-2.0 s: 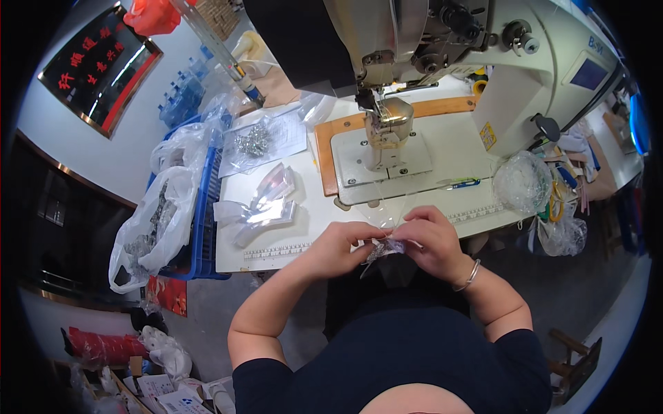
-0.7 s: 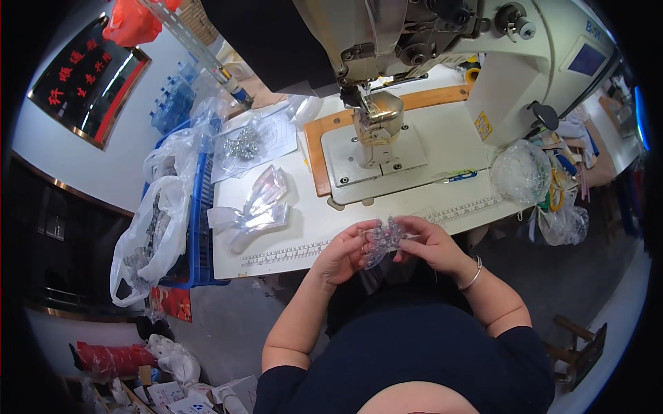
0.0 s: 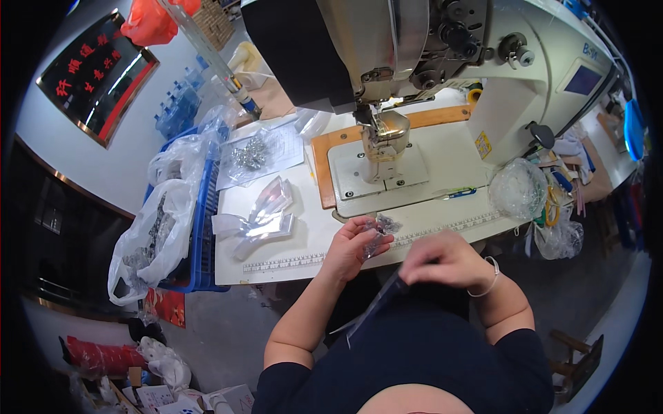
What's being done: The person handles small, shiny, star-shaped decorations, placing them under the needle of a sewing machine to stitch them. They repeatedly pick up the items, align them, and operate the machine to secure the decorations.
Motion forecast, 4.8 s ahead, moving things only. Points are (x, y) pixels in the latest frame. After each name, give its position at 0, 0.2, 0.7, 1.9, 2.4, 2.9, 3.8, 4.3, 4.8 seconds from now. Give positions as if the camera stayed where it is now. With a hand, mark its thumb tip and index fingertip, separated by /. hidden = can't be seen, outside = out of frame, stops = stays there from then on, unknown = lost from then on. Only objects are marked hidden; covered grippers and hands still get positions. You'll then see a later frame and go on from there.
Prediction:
silver rhinestone bow decoration: (380, 230) (386, 238) (387, 243) (385, 243) (385, 242) (386, 243) (392, 238) (366, 219) (373, 227)
clear plastic strip: (375, 305) (402, 237) (408, 229) hidden (406, 231) (407, 230) (387, 253) (381, 238) (389, 248)
left hand: (373, 231)/(375, 219) (379, 237)/(382, 227) (378, 242)/(383, 232) (383, 254)/(385, 231) (384, 254)/(384, 232) (380, 252)/(385, 232) (390, 251)/(391, 239) (366, 221)/(365, 215) (368, 233)/(369, 225)
right hand: (411, 280)/(406, 275) (402, 249)/(402, 245) (403, 244)/(405, 242) unknown

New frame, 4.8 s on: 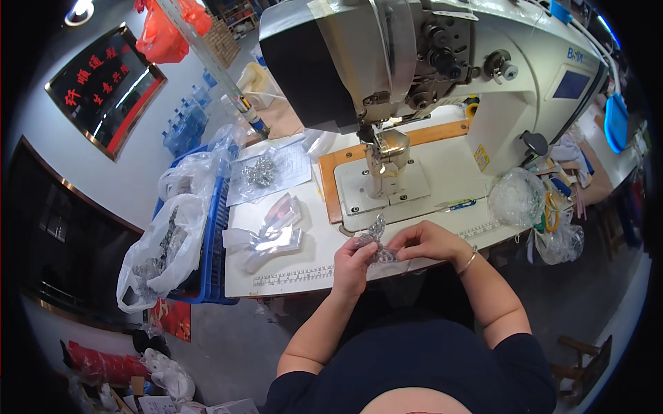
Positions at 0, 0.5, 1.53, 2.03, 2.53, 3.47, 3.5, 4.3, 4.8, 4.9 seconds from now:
silver rhinestone bow decoration: (376, 240) (391, 245) (374, 241) (390, 261) (387, 265) (390, 247) (391, 247) (390, 253) (400, 274) (396, 268)
clear plastic strip: (392, 259) (394, 268) (390, 254) (387, 284) (392, 280) (383, 257) (382, 256) (388, 257) (390, 271) (388, 264)
left hand: (372, 246)/(372, 238) (383, 258)/(384, 253) (370, 250)/(368, 247) (383, 274)/(388, 276) (361, 271)/(353, 248) (400, 281)/(397, 259) (400, 282)/(397, 259) (366, 245)/(378, 233) (379, 275)/(380, 257) (385, 279)/(383, 265)
right hand: (397, 256)/(392, 250) (380, 254)/(383, 250) (401, 228)/(402, 230) (396, 269)/(404, 277) (404, 277)/(404, 272) (407, 245)/(409, 234) (411, 239)/(414, 228) (403, 256)/(402, 241) (413, 273)/(413, 263) (406, 269)/(406, 258)

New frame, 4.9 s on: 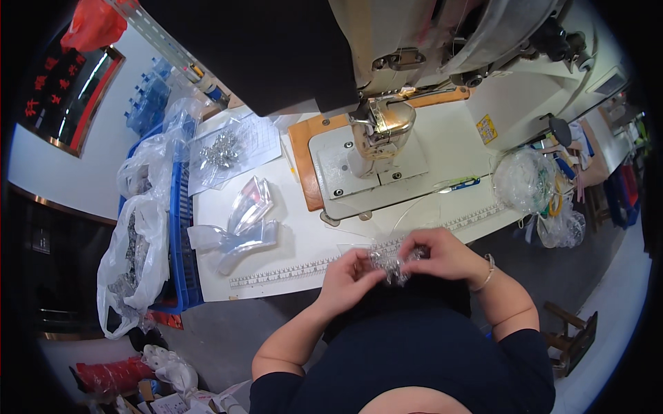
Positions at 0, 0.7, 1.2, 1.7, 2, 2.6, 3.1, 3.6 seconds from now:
silver rhinestone bow decoration: (393, 264) (392, 264) (388, 239) stops
clear plastic strip: (383, 260) (384, 258) (388, 250) (389, 247) (387, 249) (387, 249) (382, 249) (383, 244)
left hand: (381, 276)/(377, 259) (380, 275)/(380, 282) (384, 251)/(379, 232) (382, 236)/(377, 222) (380, 239)/(374, 223) (380, 240)/(372, 222) (382, 266)/(391, 248) (384, 267)/(394, 245)
right hand: (406, 267)/(405, 253) (413, 276)/(414, 274) (399, 244)/(403, 230) (396, 234)/(402, 227) (394, 236)/(400, 229) (393, 239)/(400, 229) (405, 239)/(412, 217) (412, 253)/(407, 237)

